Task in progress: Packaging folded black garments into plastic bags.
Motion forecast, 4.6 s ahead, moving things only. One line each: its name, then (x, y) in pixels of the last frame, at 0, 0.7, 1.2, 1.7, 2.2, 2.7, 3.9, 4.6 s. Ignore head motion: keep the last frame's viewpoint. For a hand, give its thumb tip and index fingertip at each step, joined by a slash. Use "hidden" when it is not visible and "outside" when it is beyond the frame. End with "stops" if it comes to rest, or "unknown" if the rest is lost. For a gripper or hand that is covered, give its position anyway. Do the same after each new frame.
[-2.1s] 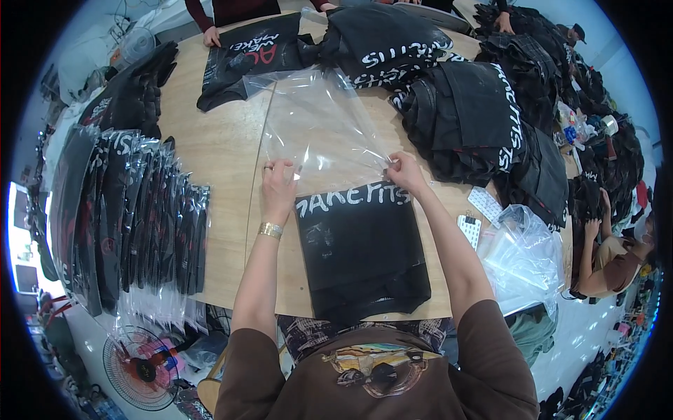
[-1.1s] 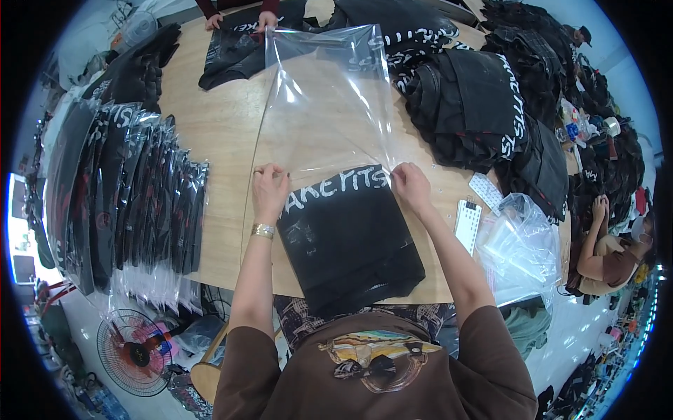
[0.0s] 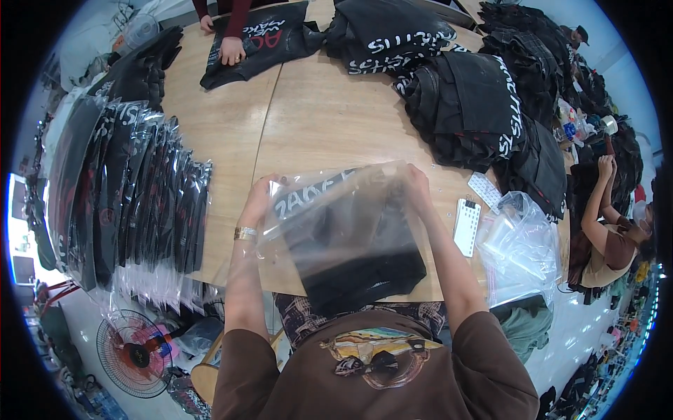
clear plastic bag: (326, 220) (364, 136) (351, 128) (316, 115) (318, 112) (329, 113) (336, 117) (330, 115)
left hand: (282, 182)/(284, 184) (287, 190)/(284, 192) (288, 191)/(287, 180) (292, 196)/(314, 177) (301, 187)/(300, 162) (294, 168)/(292, 167) (291, 176)/(276, 164) (285, 179)/(281, 176)
right hand: (399, 172)/(400, 175) (373, 106)/(387, 109) (371, 111)/(380, 108) (336, 107)/(339, 99) (383, 143)/(389, 133) (385, 162)/(391, 160) (305, 199)/(306, 192) (311, 184)/(314, 179)

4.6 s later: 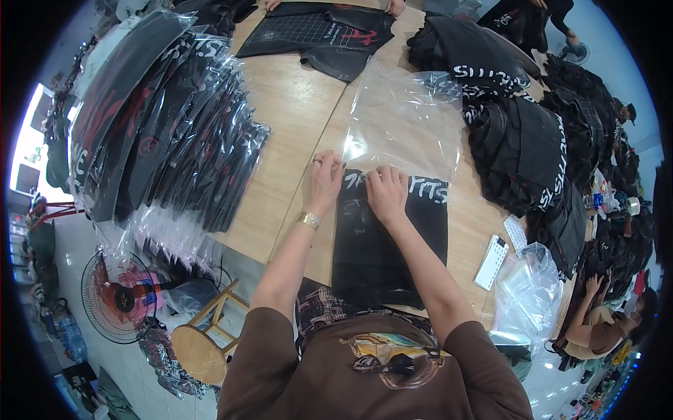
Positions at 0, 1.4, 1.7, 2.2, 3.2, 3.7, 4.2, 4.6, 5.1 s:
clear plastic bag: (405, 121) (408, 143) (402, 161) (401, 171) (396, 161) (396, 175) (403, 188) (403, 184) (402, 182)
folded black printed shirt: (387, 239) (383, 242) (382, 249) (389, 231) (392, 180) (397, 164) (404, 172) (403, 172) (405, 167)
left hand: (341, 167)/(338, 163) (336, 194)/(327, 199) (324, 224)/(323, 231) (327, 230)/(322, 237) (325, 212)/(323, 221) (326, 223)/(326, 232) (347, 251)/(336, 242) (379, 244)/(376, 240) (382, 219)/(386, 207)
right hand: (367, 180)/(371, 176) (442, 214)/(439, 214) (447, 236)/(445, 234) (450, 238)/(448, 242) (453, 218)/(451, 220) (445, 219)/(445, 223) (457, 255)/(463, 245) (409, 267)/(412, 261) (399, 263)/(404, 260)

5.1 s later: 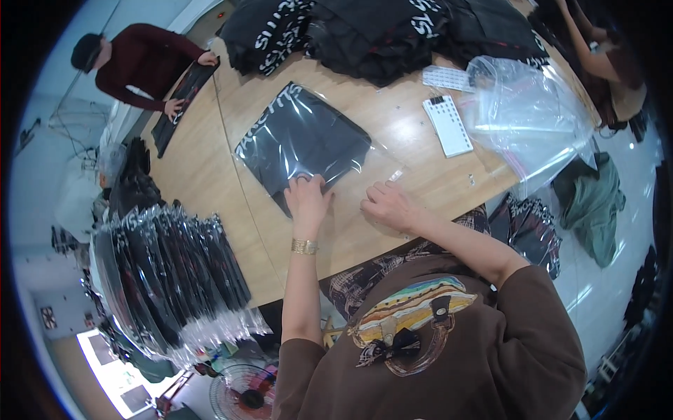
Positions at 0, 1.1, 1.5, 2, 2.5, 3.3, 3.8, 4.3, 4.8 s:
clear plastic bag: (313, 152) (310, 151) (309, 147) (297, 141) (294, 142) (291, 139) (285, 134) (291, 132) (281, 139)
folded black printed shirt: (302, 142) (304, 138) (304, 135) (294, 132) (293, 133) (290, 131) (286, 128) (290, 124) (281, 131)
left hand: (327, 191)/(319, 181) (316, 185)/(307, 170) (307, 178)/(302, 169) (274, 156)/(275, 147) (274, 157)/(277, 149) (265, 154)/(263, 143) (259, 147)/(261, 137) (279, 157)/(274, 134) (272, 151)/(271, 124)
right hand: (370, 208)/(370, 203) (341, 199)/(338, 193) (333, 192)/(332, 185) (317, 187)/(303, 179) (318, 197)/(306, 185) (305, 191)/(296, 177) (299, 183)/(287, 165) (314, 190)/(303, 181) (299, 182)/(289, 168)

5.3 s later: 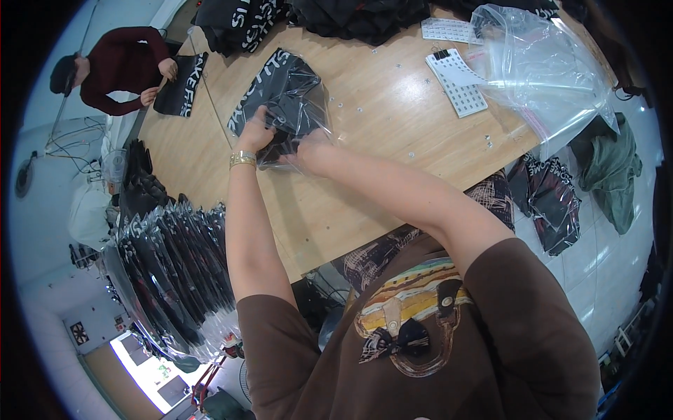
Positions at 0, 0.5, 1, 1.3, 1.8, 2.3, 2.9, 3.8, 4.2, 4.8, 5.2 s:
clear plastic bag: (282, 113) (304, 131) (315, 128) (324, 133) (317, 136) (320, 134) (318, 137) (315, 140) (321, 144) (315, 145) (316, 141)
folded black printed shirt: (278, 106) (297, 136) stops
thin adhesive backing strip: hidden hidden hidden hidden (388, 175) (392, 173) (391, 176) (454, 71) hidden hidden hidden
left hand: (271, 132)/(265, 110) (344, 219)/(349, 202) (349, 204)/(321, 180) (303, 174)/(281, 160) (347, 224)/(351, 230) (349, 226)/(358, 233) (347, 227)/(353, 237) (336, 233)/(339, 241) (313, 241)/(309, 238) (319, 238)/(318, 234) (310, 230)/(312, 228)
right hand: (297, 164)/(302, 153) (387, 167)/(366, 152) (397, 157)/(384, 139) (402, 162)/(386, 143) (370, 218)/(363, 215) (360, 229)/(354, 225) (356, 230)/(352, 225) (479, 51)/(465, 45) (594, 65)/(592, 52) (416, 129)/(406, 127) (413, 119)/(408, 118)

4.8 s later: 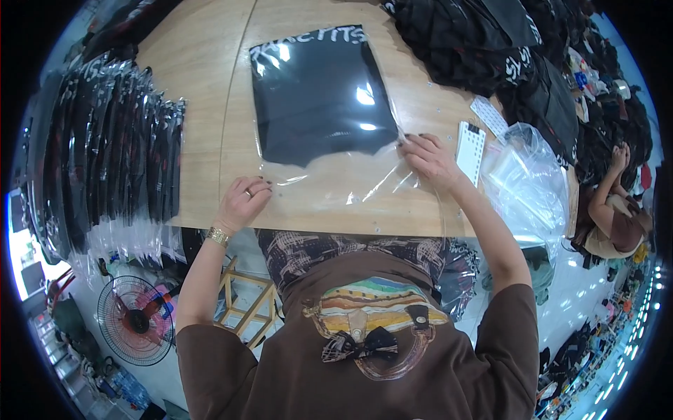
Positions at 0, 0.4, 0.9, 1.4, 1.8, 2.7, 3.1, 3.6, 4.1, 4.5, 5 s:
clear plastic bag: (324, 110) (326, 107) (328, 107) (326, 99) (366, 68) (377, 147) (521, 222) (533, 328) (472, 289) (549, 269) (549, 269)
folded black printed shirt: (321, 97) (321, 97) (321, 97) (324, 97) (366, 67) (381, 145) (536, 230) (530, 325) (472, 289) (549, 269) (549, 269)
folded black printed shirt: (484, 21) (484, 21) (484, 21) (484, 21) (484, 21) (484, 21) (484, 21) (484, 21) (484, 21) (484, 21) (505, 2)
left hand: (265, 196)/(269, 191) (260, 182)/(263, 183) (263, 168)/(265, 176) (287, 158)/(271, 135) (258, 151)/(240, 138) (327, 135)/(313, 104) (290, 132)/(278, 116) (298, 132)/(284, 114) (302, 140)/(290, 120) (303, 144)/(290, 125) (310, 138)/(297, 120)
right hand: (416, 164)/(412, 157) (421, 154)/(417, 151) (408, 139)/(411, 141) (394, 104)/(409, 101) (395, 26)/(404, 22) (441, 177)/(439, 185) (521, 202)/(522, 197) (540, 370)/(542, 369) (457, 314)/(454, 316) (563, 137)/(561, 132) (495, 33)/(491, 38)

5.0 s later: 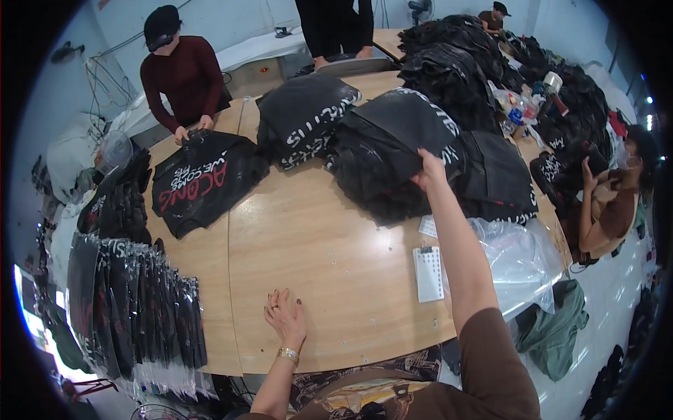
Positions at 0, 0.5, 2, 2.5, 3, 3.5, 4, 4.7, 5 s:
folded black printed shirt: (400, 131) (409, 172) (322, 265) (323, 258) (350, 291) (387, 296) stops
clear plastic bag: hidden hidden hidden hidden (501, 279) (502, 273) (506, 276) (520, 271) (496, 243)
left hand: (299, 302)/(285, 290) (353, 160)/(340, 157) (314, 270)/(305, 261) (316, 269)/(307, 259) (303, 333)/(303, 317) (438, 313)/(441, 311) (485, 310)/(486, 305) (533, 252)/(532, 255) (443, 176)/(448, 176)
right hand: (417, 148)/(418, 152) (438, 202)/(439, 198) (348, 256)/(342, 250) (332, 270)/(337, 248) (362, 341)/(355, 327) (519, 313)/(519, 314) (514, 308)/(508, 308) (534, 285)/(526, 275) (538, 308)/(528, 297)

